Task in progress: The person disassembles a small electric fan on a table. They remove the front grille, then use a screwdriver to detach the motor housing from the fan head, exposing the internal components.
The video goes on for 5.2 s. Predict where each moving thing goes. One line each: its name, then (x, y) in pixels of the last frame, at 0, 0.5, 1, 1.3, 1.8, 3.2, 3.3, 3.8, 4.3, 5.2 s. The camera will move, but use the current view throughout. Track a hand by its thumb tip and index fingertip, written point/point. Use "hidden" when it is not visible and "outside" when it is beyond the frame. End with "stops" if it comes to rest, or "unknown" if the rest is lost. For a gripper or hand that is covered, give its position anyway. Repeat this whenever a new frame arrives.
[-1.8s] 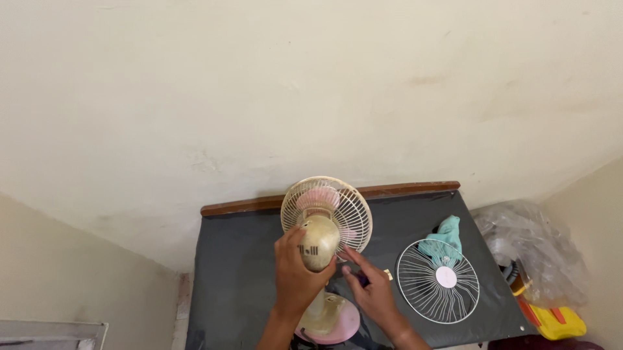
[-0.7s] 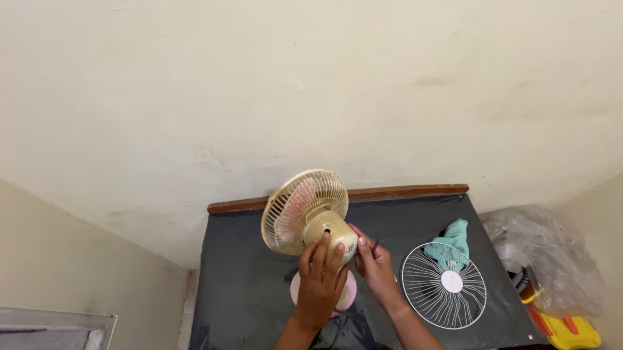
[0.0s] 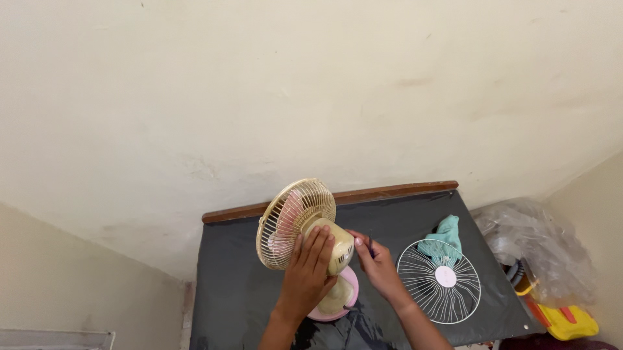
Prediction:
small cream and pink table fan: (310, 239) (305, 236) (297, 234) (297, 234) (294, 233) stops
cream vented motor housing cover: (332, 246) (328, 241) (316, 239) (315, 239) (309, 238) stops
blue-handled screwdriver: (371, 247) (368, 255) (363, 271) (353, 266) (347, 261) (332, 256) (332, 257) (332, 256) (333, 256) (339, 254)
left hand: (337, 274)/(331, 236) (331, 270)/(323, 229) (322, 268)/(305, 224) (318, 268)/(302, 225) (314, 268)/(298, 223) (308, 265)/(289, 219) (308, 265)/(288, 219) (307, 265)/(288, 219) (308, 266)/(288, 220) (313, 267)/(297, 221)
right hand: (357, 240)/(345, 234) (371, 271)/(366, 243) (358, 275)/(363, 265) (349, 270)/(353, 260) (341, 264)/(347, 255) (328, 263)/(335, 254) (328, 260)/(335, 255) (330, 257)/(335, 252) (327, 258)/(335, 251) (337, 264)/(352, 265)

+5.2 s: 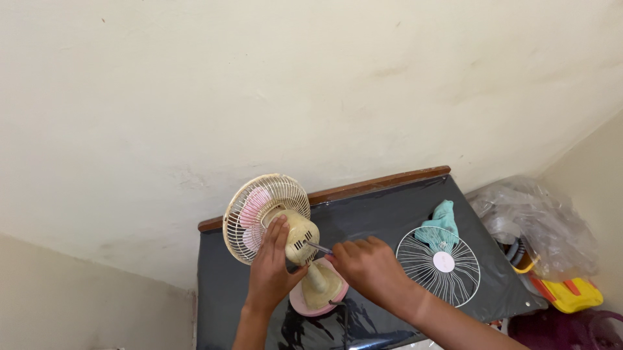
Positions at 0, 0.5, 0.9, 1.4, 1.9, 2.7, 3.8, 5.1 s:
small cream and pink table fan: (282, 234) (285, 237) (285, 236) (288, 235) (288, 234) (292, 236) stops
cream vented motor housing cover: (298, 237) (301, 239) (303, 236) (308, 237) (308, 235) (313, 235) stops
blue-handled screwdriver: (330, 252) (334, 251) (340, 252) (347, 250) (348, 248) (353, 251) (352, 248) (360, 239)
left hand: (308, 266)/(287, 222) (312, 265)/(291, 224) (313, 263)/(292, 223) (316, 263)/(297, 223) (319, 261)/(299, 221) (324, 261)/(305, 222) stops
right hand: (328, 261)/(344, 262) (339, 249)/(346, 269) (337, 260)/(349, 261) (350, 260)/(357, 252) (356, 252)/(358, 246) (351, 253)/(367, 261) (352, 258)/(369, 252) (362, 238)/(373, 245)

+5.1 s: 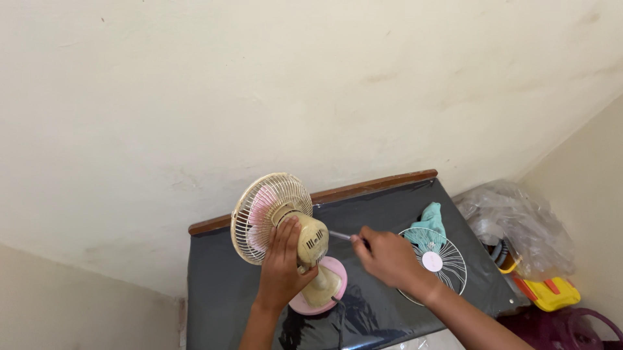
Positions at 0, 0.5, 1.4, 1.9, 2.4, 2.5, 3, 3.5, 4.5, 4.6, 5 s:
small cream and pink table fan: (287, 234) (291, 234) (296, 238) stops
cream vented motor housing cover: (309, 238) (313, 240) (321, 245) (318, 244) (315, 244) (315, 243) (314, 241) (318, 244) (338, 244) (340, 245) (350, 244)
blue-handled screwdriver: (351, 239) (357, 242) (358, 264) hidden hidden hidden hidden hidden hidden hidden hidden
left hand: (316, 264)/(297, 223) (321, 265)/(305, 225) (326, 271)/(314, 236) (326, 270)/(315, 237) (306, 272)/(286, 234) (301, 269)/(277, 231) (296, 257)/(288, 224) (300, 259)/(289, 228) (299, 256)/(283, 227) stops
right hand: (354, 239)/(364, 245) (361, 252)/(361, 243) (356, 268)/(365, 244) (316, 280)/(333, 233) (313, 273)/(332, 229) (313, 272)/(331, 229) (314, 270)/(313, 238) (319, 274)/(321, 243) (339, 271)/(359, 234) (340, 272)/(360, 235) (348, 269)/(372, 233)

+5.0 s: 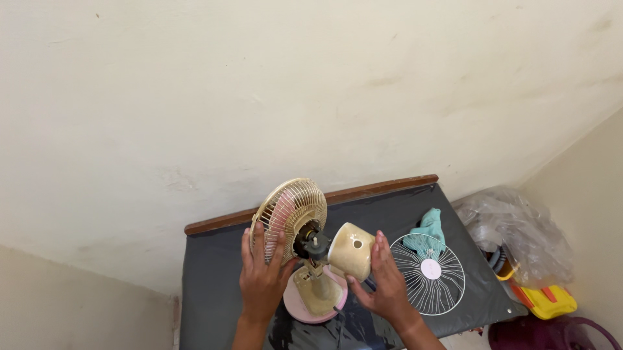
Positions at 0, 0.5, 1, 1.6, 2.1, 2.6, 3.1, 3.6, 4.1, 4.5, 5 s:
cream vented motor housing cover: (353, 251) (358, 247) (358, 242) (360, 240) (362, 239) (365, 239) stops
left hand: (298, 261)/(283, 232) (294, 261)/(278, 233) (292, 262)/(276, 233) (292, 267)/(276, 240) (291, 270)/(275, 243) (290, 270)/(274, 242) (290, 268)/(273, 240) (296, 265)/(280, 237) (302, 266)/(268, 233) (311, 268)/(291, 243) (310, 276)/(295, 262)
right hand: (350, 275)/(376, 240) (355, 269)/(382, 235) (356, 264)/(380, 233) (355, 257)/(365, 228) (358, 254)/(361, 224) (358, 250)/(361, 225) (343, 254)/(349, 228) (310, 268)/(325, 239) (317, 260)/(326, 235) (327, 257)/(331, 235) (323, 261)/(329, 226)

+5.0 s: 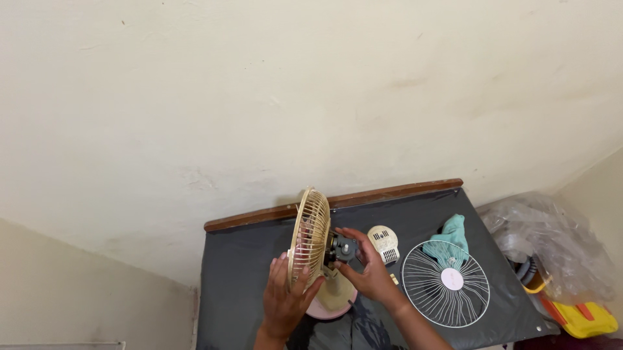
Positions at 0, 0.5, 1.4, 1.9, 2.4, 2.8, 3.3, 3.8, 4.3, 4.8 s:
small cream and pink table fan: (321, 250) (335, 259) (346, 276) (345, 276) (345, 277) (347, 278) (347, 277) (347, 276) (343, 277) (343, 273)
left hand: (322, 281)/(306, 267) (296, 262)/(290, 235) (330, 300)/(334, 257) (331, 289)/(338, 255) (333, 289)/(334, 266) (333, 292)/(334, 266) (334, 290)/(334, 264) (336, 289)/(334, 263) (331, 290)/(332, 264) (330, 286)/(329, 244)
right hand: (336, 266)/(342, 231) (348, 272)/(352, 236) (353, 293)/(361, 258) (351, 291)/(355, 250) (353, 292)/(351, 251) (353, 292)/(350, 252) (352, 293)/(351, 253) (353, 291)/(352, 251) (351, 292)/(348, 251) (348, 292)/(352, 247)

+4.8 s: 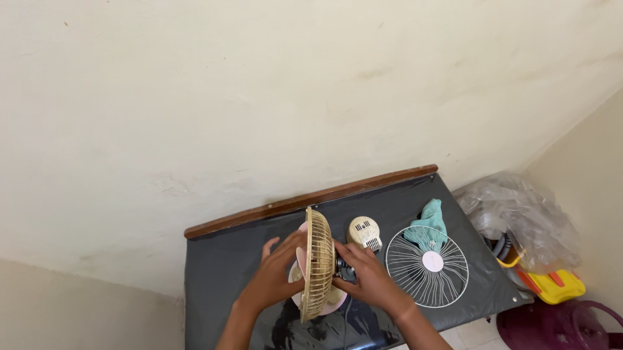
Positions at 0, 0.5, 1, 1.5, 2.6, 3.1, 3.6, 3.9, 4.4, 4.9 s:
small cream and pink table fan: (325, 265) (310, 260) (300, 254) (297, 253) (275, 250) (271, 252) (276, 252) (278, 253) stops
blue-handled screwdriver: hidden hidden hidden (354, 265) (365, 267) (358, 280) (342, 284) (341, 276) (346, 261) (345, 260)
left hand: (314, 280)/(310, 239) (302, 292)/(279, 244) (291, 263)/(281, 239) (284, 258)/(275, 236) (245, 254)/(243, 244) (239, 257)/(238, 247) (251, 253)/(246, 240) (260, 256)/(257, 239) (263, 261)/(267, 250) (261, 254)/(244, 228)
right hand: (333, 284)/(333, 239) (319, 282)/(321, 236) (307, 276)/(317, 227) (344, 277)/(354, 245) (370, 283)/(372, 271) (347, 277)/(357, 277) (333, 284)/(335, 268) (331, 274)/(331, 260) (336, 258)/(330, 255) (343, 261)/(340, 251)

